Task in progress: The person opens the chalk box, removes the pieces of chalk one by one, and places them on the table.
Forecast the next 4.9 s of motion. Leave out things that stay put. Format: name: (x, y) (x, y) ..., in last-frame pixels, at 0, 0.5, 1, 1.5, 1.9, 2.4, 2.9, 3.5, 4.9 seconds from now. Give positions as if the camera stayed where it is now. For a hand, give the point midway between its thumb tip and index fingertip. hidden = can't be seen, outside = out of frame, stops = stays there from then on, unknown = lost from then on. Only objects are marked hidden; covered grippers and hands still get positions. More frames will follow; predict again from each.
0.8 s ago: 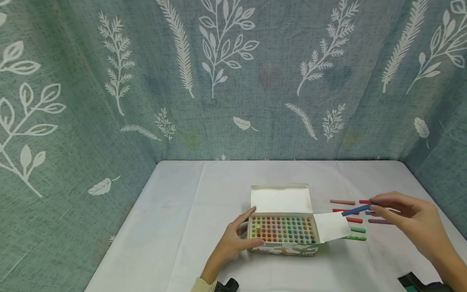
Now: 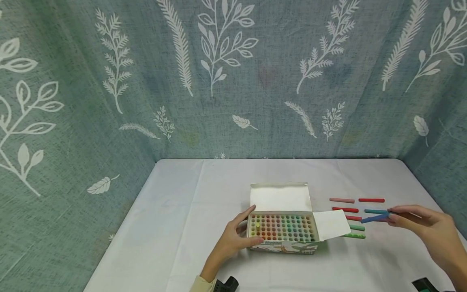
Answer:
blue chalk stick: (375, 218) (382, 221) (386, 226) (389, 230) stops
right hand: (380, 210) (386, 215) (389, 221) (395, 225) (396, 228) (395, 227) (395, 225) (375, 209) (290, 216)

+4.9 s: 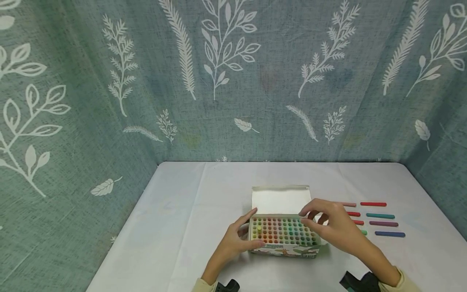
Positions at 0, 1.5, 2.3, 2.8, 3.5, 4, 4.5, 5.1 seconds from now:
yellow chalk stick: (260, 229) (259, 229) (260, 228) (260, 223) (265, 220) (278, 218) (297, 215) (325, 215)
right hand: (291, 219) (248, 229) (248, 227) (247, 223) (258, 216) (273, 213) (294, 211) (328, 210)

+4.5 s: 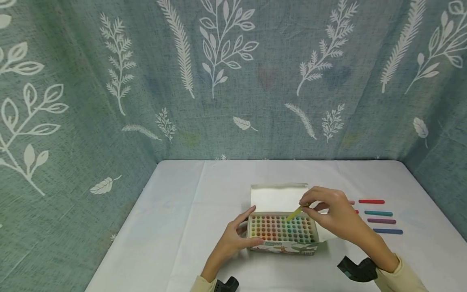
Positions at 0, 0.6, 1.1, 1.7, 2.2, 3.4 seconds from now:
yellow chalk stick: (295, 213) (323, 213) (348, 216) (378, 221) (386, 231) (390, 239)
right hand: (292, 209) (325, 208) (353, 211) (384, 215) (388, 224) (397, 236)

